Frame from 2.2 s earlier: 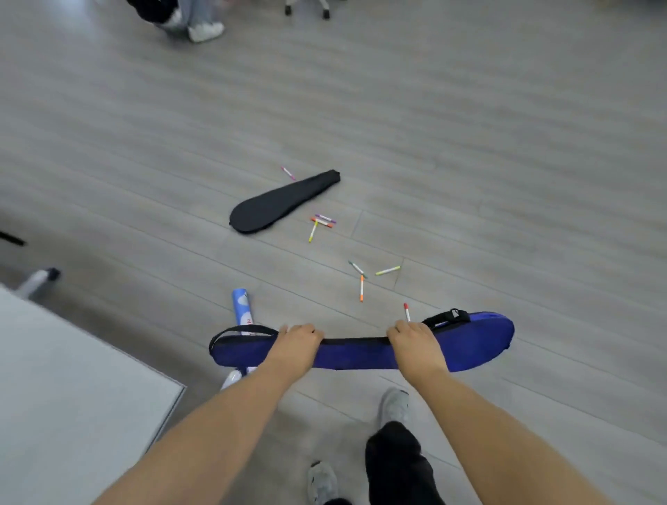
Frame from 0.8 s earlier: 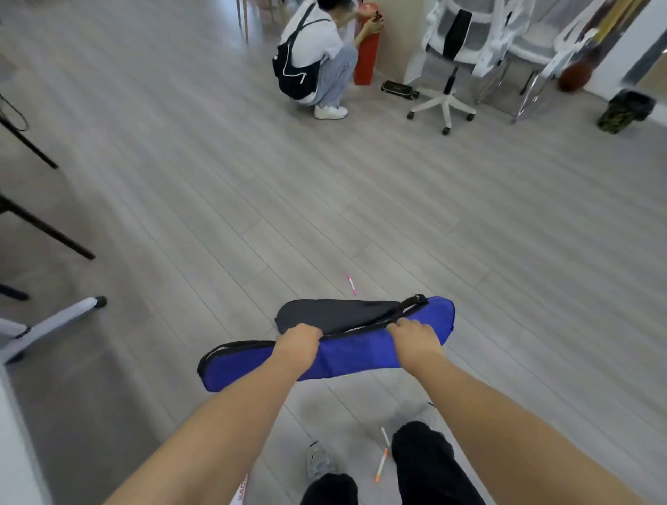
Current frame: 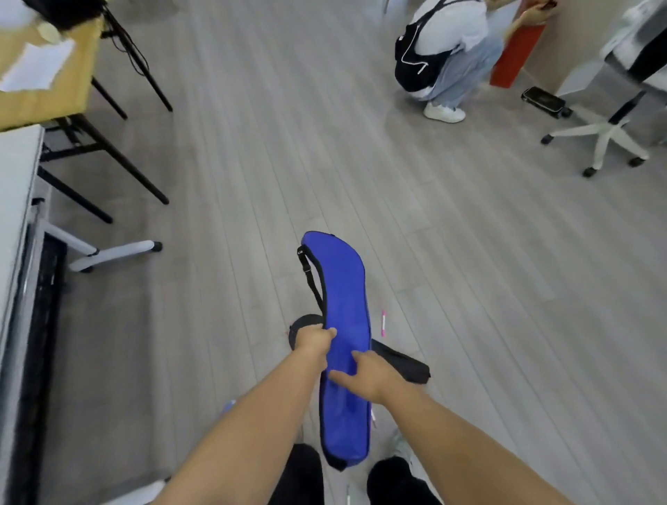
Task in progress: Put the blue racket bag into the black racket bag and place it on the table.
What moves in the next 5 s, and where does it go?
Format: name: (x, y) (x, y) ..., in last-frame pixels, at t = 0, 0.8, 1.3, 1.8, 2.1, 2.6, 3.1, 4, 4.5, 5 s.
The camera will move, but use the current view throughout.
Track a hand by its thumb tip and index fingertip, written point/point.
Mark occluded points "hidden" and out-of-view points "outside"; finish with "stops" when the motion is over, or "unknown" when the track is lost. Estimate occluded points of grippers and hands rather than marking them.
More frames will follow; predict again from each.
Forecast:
blue racket bag: (344, 338) (352, 333) (351, 341) (343, 348) (343, 348) (346, 347) (327, 344) (23, 278) outside outside
black racket bag: (386, 356) (386, 356) (386, 356) (386, 356) (386, 356) (355, 361) (340, 349) (66, 266) outside outside
left hand: (334, 336)/(333, 336) (325, 354)/(321, 327) (330, 350)/(346, 331) (328, 368)/(344, 349) (327, 363)/(343, 345) (332, 355)/(337, 351) (305, 374)/(311, 353) outside/(12, 283) outside outside
right hand: (331, 372)/(354, 358) (379, 359)/(368, 334) (394, 370)/(379, 352) (393, 381)/(384, 361) (387, 382)/(382, 360) (380, 373)/(378, 358) (357, 342)/(352, 341) (77, 247)/(63, 241) outside outside

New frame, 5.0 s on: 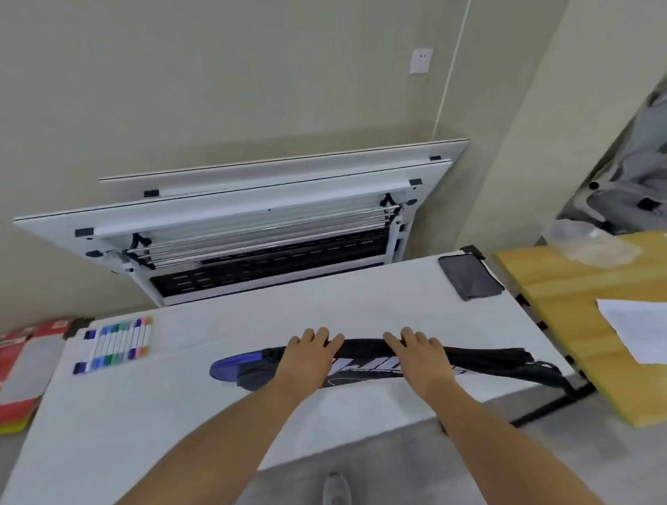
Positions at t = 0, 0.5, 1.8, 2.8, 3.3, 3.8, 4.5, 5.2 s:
blue racket bag: (360, 348) (348, 296) (265, 302) (327, 332) (345, 327) (349, 320) stops
black racket bag: (380, 364) (364, 310) (364, 301) (337, 295) (350, 294) (348, 287) stops
left hand: (320, 372)/(335, 343) (332, 302)/(339, 285) (268, 321)/(270, 325) (246, 328)/(243, 329) (260, 325)/(256, 326) (322, 336)/(316, 317) (308, 328)/(303, 318) outside
right hand: (417, 362)/(390, 333) (398, 307)/(378, 285) (407, 320)/(399, 305) (375, 318)/(365, 306) (394, 312)/(382, 297) (394, 314)/(383, 298) (382, 311)/(370, 294) (271, 446)/(256, 449)

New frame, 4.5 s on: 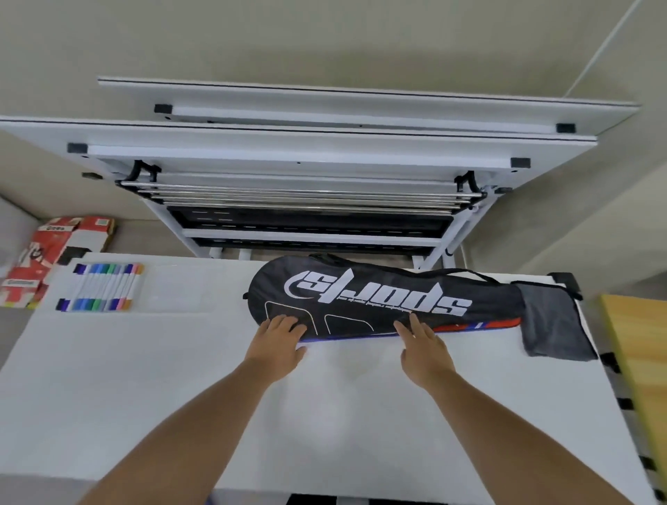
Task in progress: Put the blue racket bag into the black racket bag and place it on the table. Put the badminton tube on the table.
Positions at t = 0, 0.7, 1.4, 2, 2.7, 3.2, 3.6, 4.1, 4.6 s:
badminton tube: hidden (193, 477) (193, 477) (193, 477) (193, 477) (197, 472) outside outside (46, 395)
left hand: (303, 346)/(303, 326) outside outside outside outside outside outside outside outside
right hand: (408, 349)/(399, 319) outside outside outside outside/(159, 487) (178, 502)/(192, 480) outside outside outside

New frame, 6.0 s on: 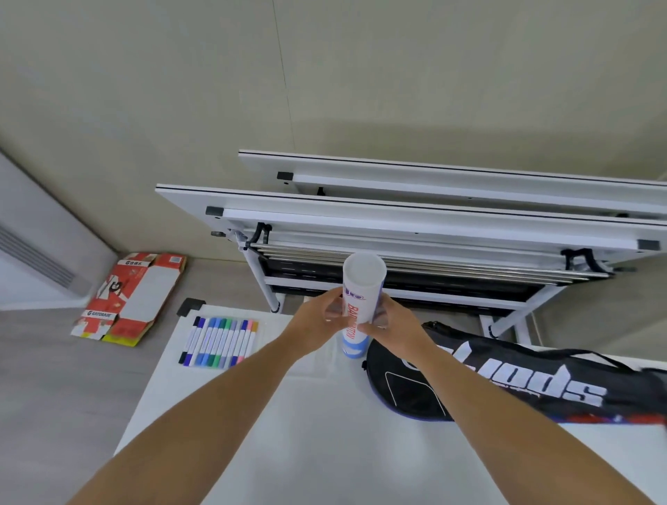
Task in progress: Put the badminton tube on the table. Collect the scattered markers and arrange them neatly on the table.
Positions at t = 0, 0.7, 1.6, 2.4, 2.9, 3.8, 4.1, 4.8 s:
left hand: (355, 319)/(350, 292) (340, 348)/(332, 316) outside unknown
right hand: (358, 327)/(365, 298) (376, 352)/(383, 322) outside outside outside outside outside outside

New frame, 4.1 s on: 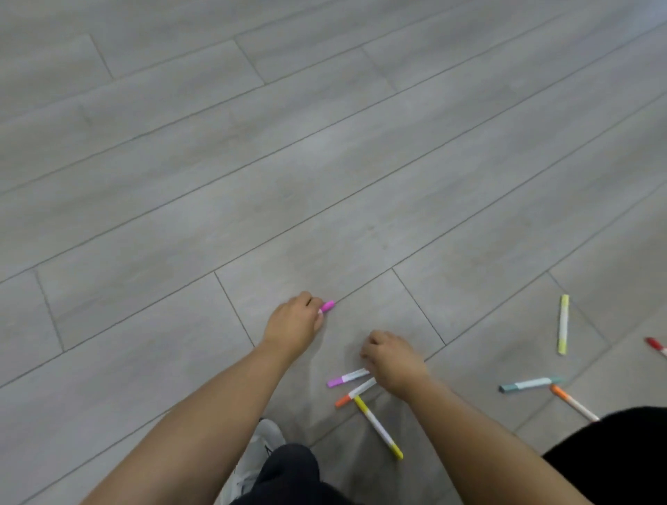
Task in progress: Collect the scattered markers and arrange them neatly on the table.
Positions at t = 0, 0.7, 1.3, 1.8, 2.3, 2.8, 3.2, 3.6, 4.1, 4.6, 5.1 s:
pink marker: (324, 308) (360, 313) (370, 316) (401, 348) (375, 332) (338, 319) (343, 324) (376, 312) (559, 263) (582, 336) (568, 340)
purple marker: (351, 376) (390, 340) (388, 352) (398, 353) (371, 339) (335, 326) (340, 326) (371, 314) (544, 265) (562, 337) (558, 338)
red-orange marker: (357, 392) (357, 392) (357, 392) (357, 392) (357, 392) (346, 398) (355, 369) (394, 347) (600, 350) (578, 381) (561, 405)
yellow marker: (378, 427) (378, 427) (378, 427) (378, 427) (368, 414) (354, 394) (359, 375) (397, 352) (606, 354) (586, 386) (560, 406)
left hand: (315, 317)/(314, 312) (360, 318)/(360, 308) (365, 319)/(370, 310) (392, 356)/(396, 341) (354, 342)/(361, 330) (315, 339)/(322, 321) (318, 338)/(325, 322) (351, 316)/(363, 307) (557, 245)/(564, 250) (573, 321)/(576, 320) (564, 321)/(568, 322)
right hand: (367, 358)/(367, 357) (405, 376)/(412, 368) (413, 369)/(413, 363) (415, 403)/(412, 389) (384, 437)/(386, 439) (385, 399)/(379, 394) (391, 401)/(387, 399) (418, 372)/(414, 370) (642, 385)/(628, 373) (610, 405)/(604, 400) (575, 425)/(583, 423)

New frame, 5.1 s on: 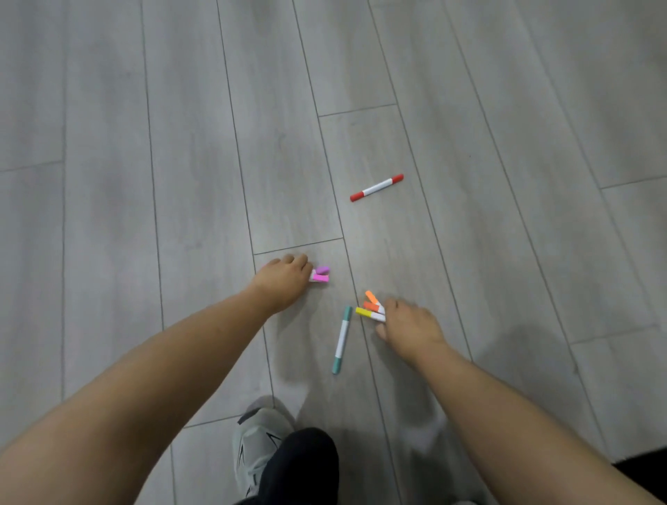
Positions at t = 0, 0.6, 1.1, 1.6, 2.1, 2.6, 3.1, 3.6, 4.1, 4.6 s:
pink marker: (318, 278) (305, 291) (374, 229) (393, 178) (502, 228) hidden hidden hidden hidden hidden
purple marker: (320, 272) (308, 284) (378, 226) (396, 176) (509, 224) hidden hidden hidden hidden hidden
red-orange marker: (373, 308) (345, 314) (459, 246) (469, 242) (566, 300) hidden hidden hidden hidden hidden
yellow marker: (371, 314) (341, 317) (456, 247) (466, 241) (569, 298) hidden hidden hidden hidden hidden
pale yellow-green marker: (304, 278) (304, 284) (351, 226) (393, 173) (505, 218) hidden hidden hidden hidden hidden
orange marker: (375, 301) (344, 311) (459, 242) (470, 238) (570, 296) hidden hidden hidden hidden hidden
red marker: (377, 187) (377, 187) (377, 187) (393, 185) hidden hidden hidden hidden hidden hidden
left hand: (297, 276)/(303, 266) (278, 299)/(286, 288) (360, 228)/(353, 227) (395, 182)/(372, 182) (483, 222)/(478, 216) unknown
right hand: (383, 325)/(388, 309) (351, 335)/(357, 330) (472, 269)/(474, 264) (474, 257)/(479, 255) (577, 328)/(582, 321) unknown

